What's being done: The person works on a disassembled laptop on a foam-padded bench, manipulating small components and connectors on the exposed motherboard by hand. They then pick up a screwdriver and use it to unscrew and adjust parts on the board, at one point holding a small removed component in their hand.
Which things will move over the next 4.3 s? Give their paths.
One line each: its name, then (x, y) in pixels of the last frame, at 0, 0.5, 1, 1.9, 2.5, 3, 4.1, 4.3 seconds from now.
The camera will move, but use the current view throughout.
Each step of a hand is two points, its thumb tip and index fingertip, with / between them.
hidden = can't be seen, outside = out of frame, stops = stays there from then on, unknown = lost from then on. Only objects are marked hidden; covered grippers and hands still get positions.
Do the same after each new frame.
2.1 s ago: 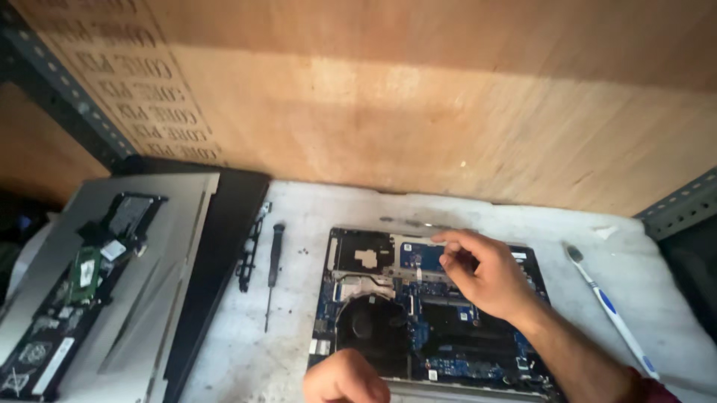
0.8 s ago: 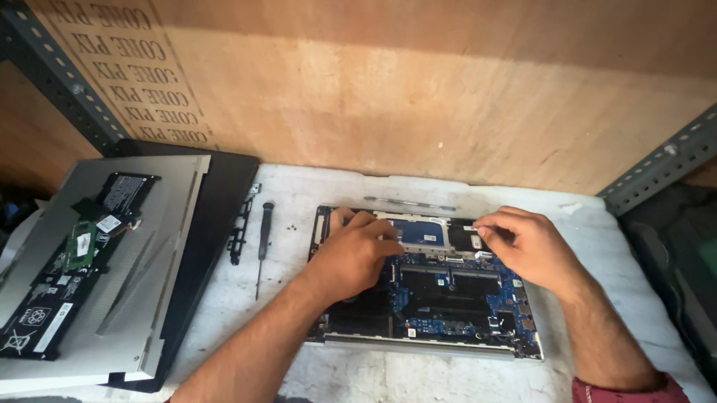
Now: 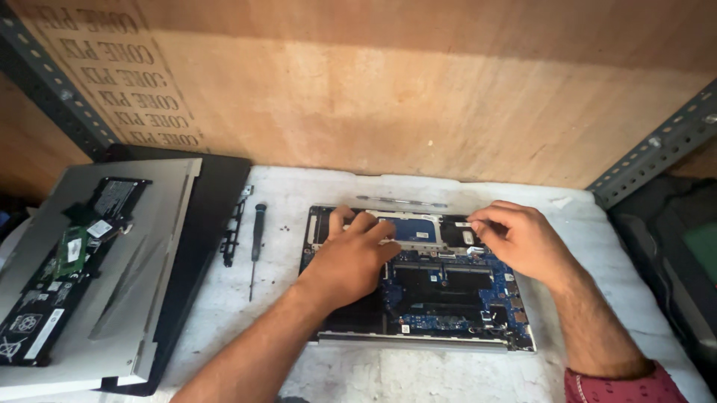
left hand: (374, 260)/(393, 252) (369, 258)/(386, 250) (370, 259)/(386, 251) (406, 259)/(418, 252) (404, 262)/(426, 254) (407, 262)/(426, 253) (406, 265)/(426, 254) (409, 265)/(433, 249)
right hand: (474, 226)/(470, 221) (464, 229)/(460, 224) (436, 249)/(429, 242) (438, 247)/(437, 243) (439, 250)/(438, 245) (445, 250)/(446, 249) stops

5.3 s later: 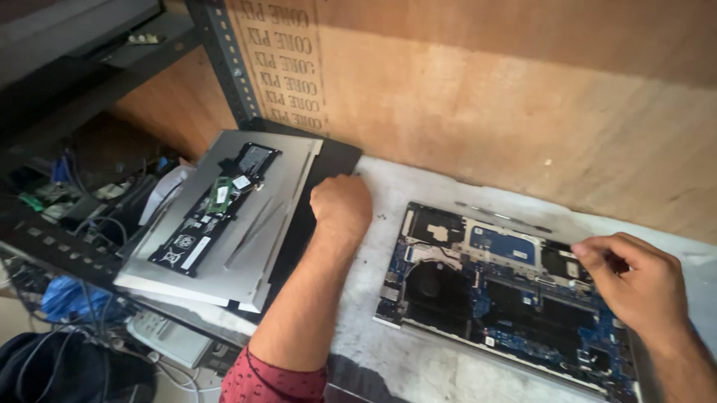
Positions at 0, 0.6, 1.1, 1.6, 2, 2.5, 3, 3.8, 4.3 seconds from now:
black plastic bracket strip: hidden hidden (396, 194) (536, 271) (581, 290) (586, 283) (647, 326) (615, 333) (611, 337)
left hand: (354, 197)/(352, 201) (351, 198)/(344, 203) (402, 206)/(381, 199) (538, 300)/(524, 279) (558, 322)/(560, 290) (553, 318)/(548, 302) (568, 327)/(570, 316) (595, 343)/(603, 325) (593, 343)/(594, 333)
right hand: (581, 252)/(589, 249) (713, 225)/(682, 242) (688, 227)/(664, 240) (546, 273)/(535, 269) (598, 269)/(586, 269) (612, 260)/(609, 241) (647, 292)/(639, 280) (614, 298)/(601, 297) (605, 304)/(594, 305)

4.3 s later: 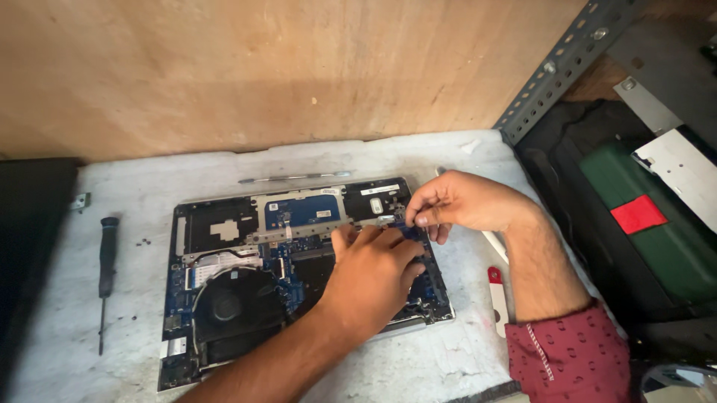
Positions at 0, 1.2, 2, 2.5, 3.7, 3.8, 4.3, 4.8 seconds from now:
left hand: (417, 273)/(415, 262) (420, 273)/(412, 260) (421, 272)/(413, 261) (419, 274)/(410, 265) (420, 273)/(410, 264) (420, 273)/(411, 265) (423, 273)/(412, 266) (435, 294)/(420, 264)
right hand: (420, 222)/(413, 227) (421, 228)/(411, 228) (433, 227)/(417, 230) (425, 218)/(413, 219) (426, 255)/(411, 221) (430, 262)/(412, 222) (431, 263)/(415, 222) (432, 257)/(417, 222)

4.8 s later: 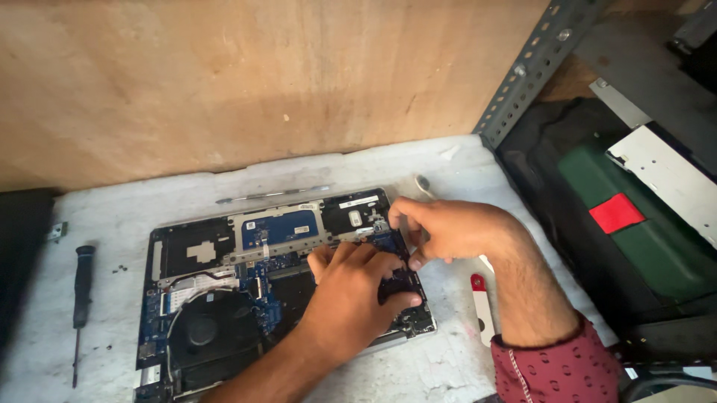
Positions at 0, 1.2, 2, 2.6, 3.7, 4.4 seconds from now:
black plastic bracket strip: (409, 270) (410, 272) (406, 260) (411, 249) (404, 270) (405, 274)
left hand: (415, 305)/(399, 275) (424, 329)/(401, 270) (417, 320)/(396, 269) (417, 315)/(393, 262) (391, 288)/(392, 274) (392, 283)/(389, 277)
right hand: (414, 266)/(398, 231) (409, 255)/(400, 233) (407, 238)/(399, 227) (417, 235)/(413, 215) (401, 250)/(399, 235) (414, 282)/(408, 236)

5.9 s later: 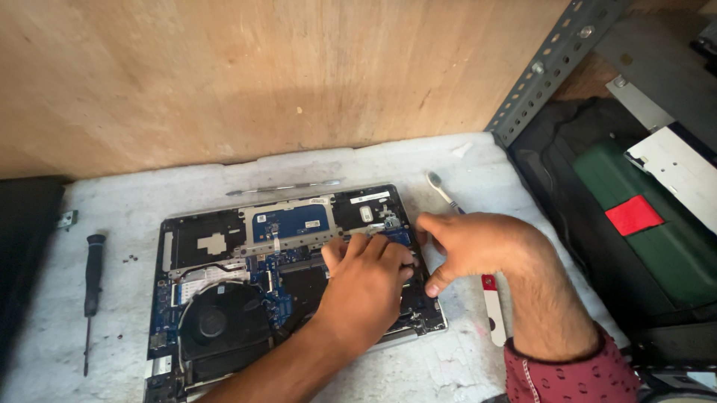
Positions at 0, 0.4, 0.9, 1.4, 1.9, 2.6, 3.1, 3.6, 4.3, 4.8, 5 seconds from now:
left hand: (404, 276)/(404, 268) (404, 274)/(402, 268) (404, 273)/(401, 266) (406, 276)/(403, 270) (425, 304)/(410, 268) (423, 307)/(411, 256) (422, 306)/(414, 255) (421, 304)/(411, 251) (420, 305)/(414, 256) stops
right hand: (433, 296)/(428, 242) (434, 293)/(429, 245) (424, 261)/(423, 247) (422, 277)/(424, 249) (422, 273)/(417, 227) (427, 255)/(406, 232) (424, 254)/(410, 231) (426, 271)/(442, 262) (422, 274)/(440, 279) (424, 271)/(438, 280) (425, 269)/(438, 279)

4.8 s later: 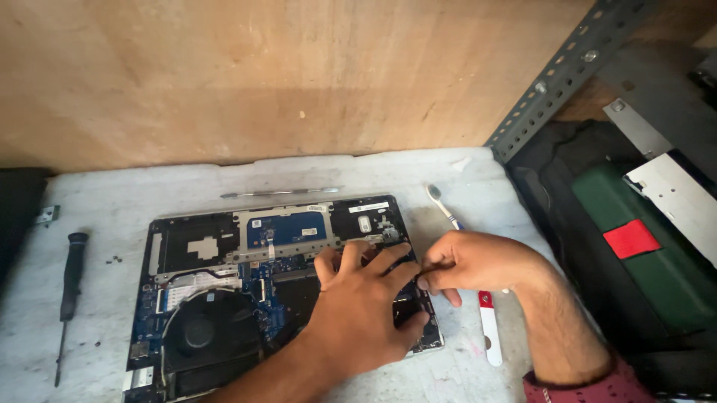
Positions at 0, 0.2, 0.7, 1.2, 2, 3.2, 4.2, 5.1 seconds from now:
left hand: (419, 323)/(415, 273) (419, 324)/(415, 272) (421, 327)/(411, 234) (420, 325)/(409, 251) (420, 325)/(413, 271) (421, 324)/(414, 277) (428, 328)/(417, 266) (398, 293)/(397, 289)
right hand: (423, 287)/(436, 296) (424, 284)/(436, 295) (440, 267)/(432, 262) (429, 287)/(431, 283) (438, 288)/(424, 280) (440, 299)/(431, 294) (437, 276)/(430, 273) (426, 297)/(419, 288)

